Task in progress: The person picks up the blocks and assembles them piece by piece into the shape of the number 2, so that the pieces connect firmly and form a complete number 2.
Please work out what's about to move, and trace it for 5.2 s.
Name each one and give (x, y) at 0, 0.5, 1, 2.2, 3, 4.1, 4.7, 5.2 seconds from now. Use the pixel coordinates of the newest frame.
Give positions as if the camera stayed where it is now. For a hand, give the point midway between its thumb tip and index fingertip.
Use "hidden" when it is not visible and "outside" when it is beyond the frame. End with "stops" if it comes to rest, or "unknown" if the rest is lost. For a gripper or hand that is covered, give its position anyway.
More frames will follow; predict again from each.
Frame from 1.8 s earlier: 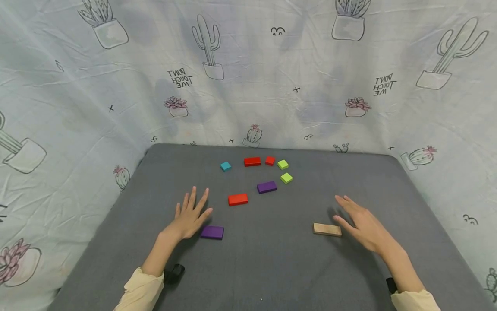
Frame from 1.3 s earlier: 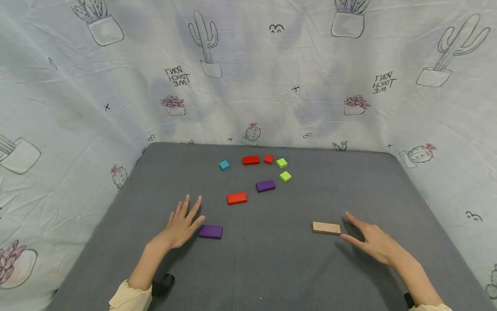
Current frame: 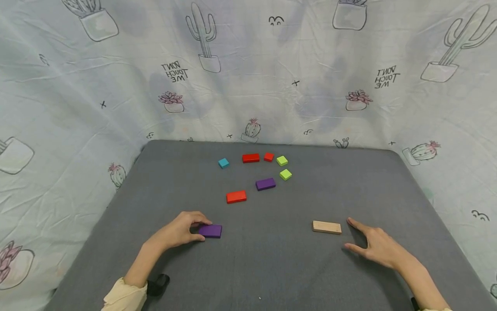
purple rectangular block: (210, 231) (213, 228) (221, 225) (230, 222) (241, 222) (249, 222) (253, 223) (257, 223)
left hand: (206, 235) (209, 233) (216, 230) (225, 227) (236, 226) (245, 227) (248, 227) (253, 227)

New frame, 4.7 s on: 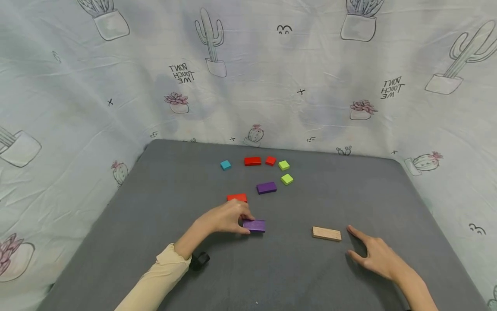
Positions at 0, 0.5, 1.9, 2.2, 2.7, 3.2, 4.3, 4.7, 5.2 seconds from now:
purple rectangular block: (254, 225) (259, 226) (268, 229) stops
left hand: (249, 230) (255, 230) (263, 233) stops
right hand: (345, 243) (346, 243) (347, 243) (346, 243) (347, 243) (344, 240) (339, 241) (334, 241) (327, 241)

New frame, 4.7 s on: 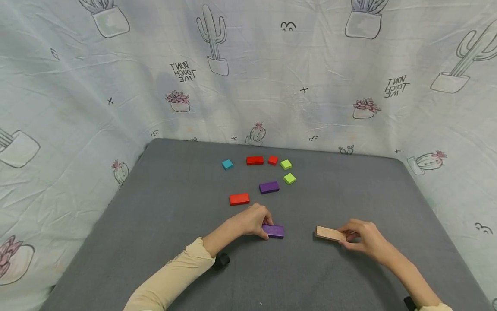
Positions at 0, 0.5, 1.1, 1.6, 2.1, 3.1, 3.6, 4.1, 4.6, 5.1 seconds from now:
natural wood rectangular block: (330, 234) (323, 235) (316, 234) (312, 234) (309, 235) (302, 234) (299, 234) (299, 234) (297, 234) (293, 233)
right hand: (338, 241) (332, 241) (324, 240) (319, 239) (316, 240) (308, 238) (305, 239) (303, 241) (289, 241) (282, 237)

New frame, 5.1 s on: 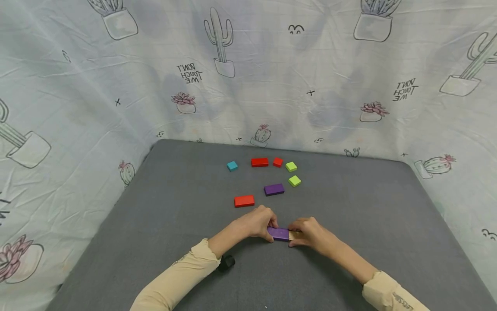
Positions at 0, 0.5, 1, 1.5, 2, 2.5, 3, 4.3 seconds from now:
left hand: (273, 239) (273, 239) (274, 239) (260, 209) (243, 201) (244, 204) (244, 204) (249, 201)

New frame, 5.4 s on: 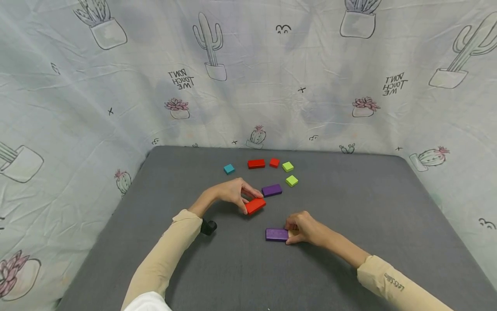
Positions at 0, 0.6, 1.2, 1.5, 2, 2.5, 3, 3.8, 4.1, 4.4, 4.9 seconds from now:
red rectangular block: (256, 206) (259, 206) (263, 207) (266, 208) (267, 209) (270, 211) (272, 216) (275, 219) stops
left hand: (252, 207) (255, 208) (260, 208) (263, 209) (264, 211) (267, 214) (270, 217) (273, 221) (275, 222) (274, 221) (271, 215)

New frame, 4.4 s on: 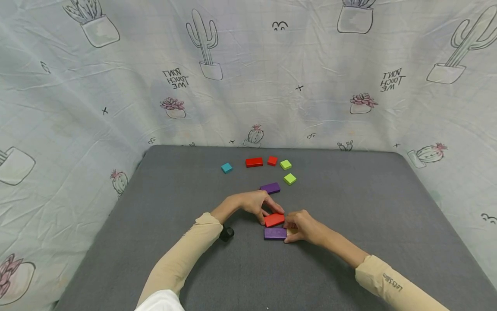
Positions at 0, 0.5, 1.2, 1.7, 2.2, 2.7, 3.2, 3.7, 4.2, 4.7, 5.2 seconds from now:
left hand: (272, 221) (269, 215) (264, 215) (266, 224) (269, 227) (270, 229) stops
right hand: (283, 238) (282, 237) (283, 239) (283, 239) (283, 239) (283, 239) (283, 238) (282, 239) (280, 240) (280, 200) (281, 196)

